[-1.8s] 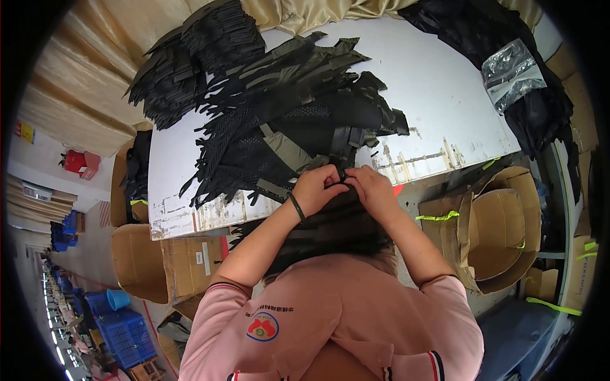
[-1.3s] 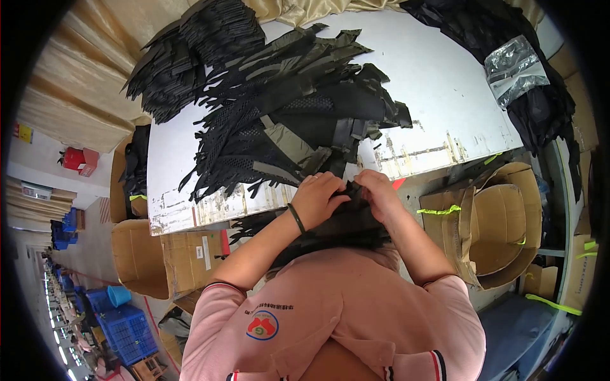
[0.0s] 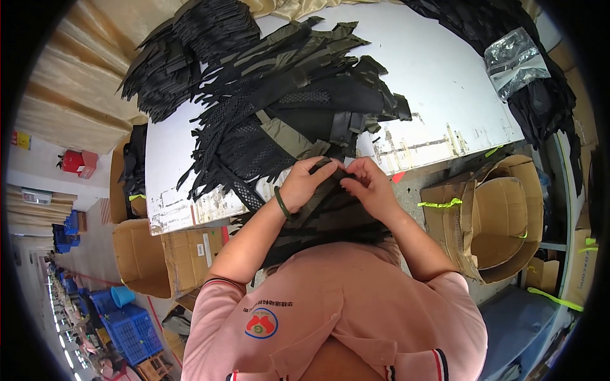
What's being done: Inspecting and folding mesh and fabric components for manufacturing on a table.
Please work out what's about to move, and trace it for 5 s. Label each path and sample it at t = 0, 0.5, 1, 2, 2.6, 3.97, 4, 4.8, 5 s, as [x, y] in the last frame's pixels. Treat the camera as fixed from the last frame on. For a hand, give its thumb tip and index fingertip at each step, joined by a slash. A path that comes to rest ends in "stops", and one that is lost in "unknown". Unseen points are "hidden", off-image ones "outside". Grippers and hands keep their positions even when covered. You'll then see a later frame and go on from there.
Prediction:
olive and black mesh strap piece: [313, 200] [314, 205] [325, 203] [338, 202] [349, 192] [338, 204] [338, 204] [327, 200] [326, 205]
left hand: [334, 168]/[341, 169] [339, 187]/[342, 179] [345, 208]/[348, 199] [347, 208]/[351, 191] [372, 186]/[364, 182] [352, 192]/[364, 185] [352, 192]/[364, 183] [344, 174]/[349, 181] [350, 182]/[350, 184]
right hand: [348, 178]/[351, 172] [347, 183]/[351, 180] [339, 185]/[345, 180] [362, 200]/[360, 188] [383, 184]/[380, 169] [368, 206]/[355, 201] [368, 204]/[357, 199] [391, 166]/[394, 158] [362, 189]/[360, 172]

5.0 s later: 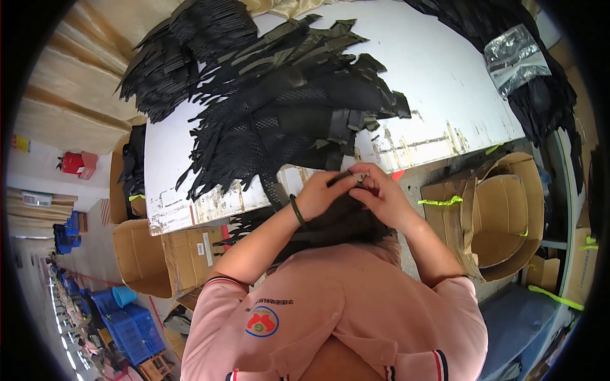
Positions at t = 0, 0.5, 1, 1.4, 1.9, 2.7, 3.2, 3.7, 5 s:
olive and black mesh strap piece: [326, 205] [320, 217] hidden hidden hidden hidden hidden hidden hidden
olive and black mesh strap piece: hidden [296, 149] [304, 145] [297, 183] [307, 191] [310, 200] [314, 198] [311, 203] [322, 212]
left hand: [350, 181]/[350, 184] [287, 222]/[285, 219] [325, 144]/[330, 132] [341, 171]/[333, 170] [347, 195]/[340, 190] [345, 188]/[347, 182] [335, 179]/[344, 169] [332, 178]/[333, 173] [308, 236]/[307, 223]
right hand: [362, 189]/[360, 171] [385, 211]/[385, 207] [368, 185]/[372, 169] [353, 169]/[353, 155] [361, 168]/[363, 171] [377, 163]/[375, 169] [355, 192]/[352, 192] [388, 160]/[390, 158] [368, 178]/[375, 176]

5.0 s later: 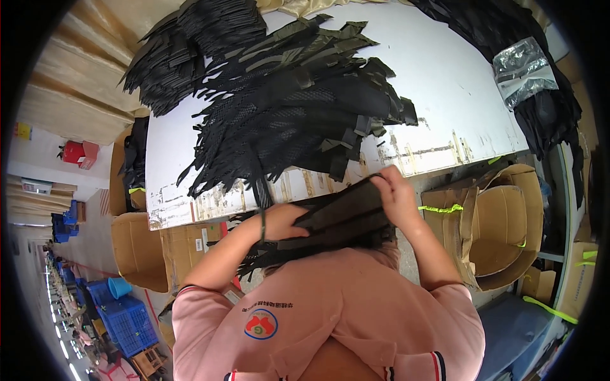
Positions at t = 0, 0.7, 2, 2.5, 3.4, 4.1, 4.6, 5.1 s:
olive and black mesh strap piece: [281, 84] [279, 84] [308, 209] [314, 206] [320, 206] [328, 207] [325, 215] [325, 214]
left hand: [309, 238]/[308, 225] [276, 105]/[280, 88] [349, 204]/[345, 196] [349, 198]/[342, 193] [338, 184]/[350, 180] [349, 184]/[349, 175] [354, 197]/[357, 189] [347, 187]/[355, 188]
right hand: [372, 183]/[379, 181] [381, 204]/[390, 195] [369, 193]/[363, 190] [370, 175]/[373, 185] [357, 198]/[355, 197] [373, 177]/[375, 170] [360, 188]/[364, 185] [363, 194]/[371, 186]

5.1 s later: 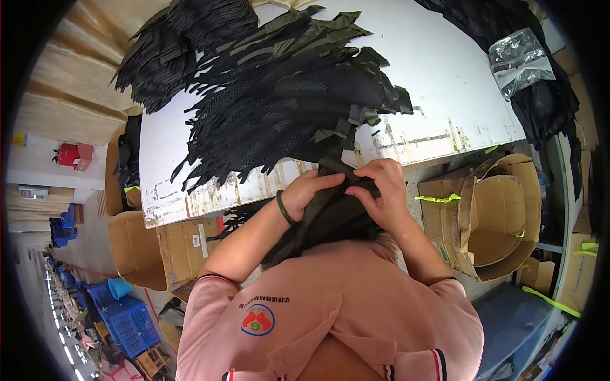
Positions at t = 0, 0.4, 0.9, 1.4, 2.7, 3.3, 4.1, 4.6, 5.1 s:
loose bunch of olive mesh strap pieces: [280, 40] [280, 40] [280, 40] [280, 40] [280, 40] [280, 40] [279, 43] [280, 47] [295, 27]
left hand: [341, 177]/[349, 178] [349, 187]/[356, 184] [350, 187]/[354, 179] [352, 194]/[358, 192] [335, 230]/[320, 220] [251, 82]/[236, 61] [261, 69]/[252, 39] [263, 70]/[260, 56] [263, 52]/[264, 23]
right hand: [358, 184]/[365, 176] [363, 178]/[366, 176] [359, 178]/[364, 173] [381, 163]/[377, 177] [372, 196]/[379, 200] [356, 159]/[361, 150] [319, 173]/[311, 146] [319, 169]/[313, 146] [320, 163]/[314, 141]

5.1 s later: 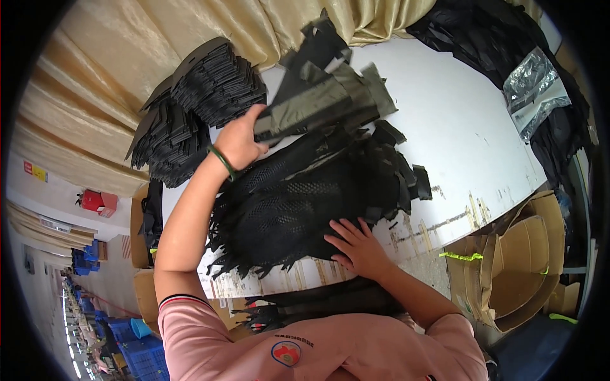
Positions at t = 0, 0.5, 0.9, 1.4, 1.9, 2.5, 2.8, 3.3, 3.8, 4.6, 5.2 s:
loose bunch of olive mesh strap pieces: [300, 110] [317, 180] [310, 168] stops
olive and black mesh strap piece: hidden [333, 200] [330, 208] [315, 277] [314, 288] [319, 296] [323, 302] [328, 299] [333, 302] [315, 310] hidden
left hand: [270, 148]/[266, 111] [310, 234]/[299, 193] [315, 249]/[302, 214] [348, 270]/[345, 263] [352, 283]/[347, 280] [350, 288]/[348, 284] [335, 284]/[347, 283] [348, 281]/[349, 279] [350, 273]/[355, 284] [333, 340]/[337, 331] [314, 317]/[342, 313]
right hand: [338, 258]/[331, 238] [342, 259]/[338, 247] [376, 201]/[383, 185] [359, 273]/[365, 258] [363, 264]/[367, 262] [363, 276]/[358, 278] [354, 302]/[348, 298] [383, 270]/[388, 259] [371, 278]/[369, 280] [339, 317]/[328, 295] [339, 317]/[333, 294]

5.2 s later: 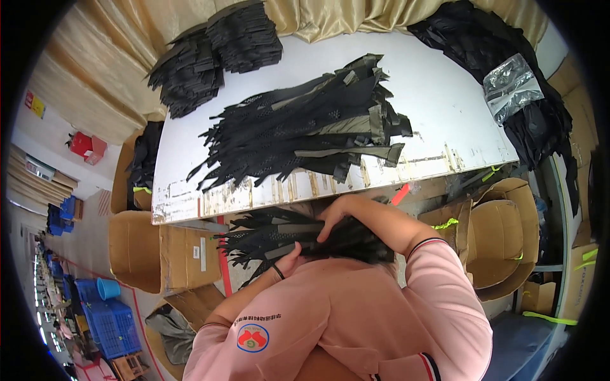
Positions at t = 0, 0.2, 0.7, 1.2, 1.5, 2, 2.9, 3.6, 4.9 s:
aligned stack of olive mesh strap pieces: [310, 238] [307, 238] [357, 113] [448, 99] [452, 98] [443, 97] stops
olive and black mesh strap piece: [322, 153] [322, 153] [322, 153] [322, 153] [322, 153] [324, 163] [317, 194] [310, 197] [330, 222]
left hand: [299, 242]/[325, 248] [299, 248]/[317, 244] [355, 157]/[367, 146] [446, 134]/[441, 132] [373, 171]/[377, 168] [365, 164]/[371, 150] [362, 189]/[355, 183] [340, 184]/[345, 179] [352, 212]/[355, 206]
right hand: [324, 244]/[317, 229] [325, 251]/[311, 231] [399, 187]/[407, 108] [444, 116]/[467, 105] [445, 110]/[462, 97] [380, 166]/[384, 157] [371, 164]/[374, 163] [360, 193]/[354, 193] [362, 189]/[363, 192]

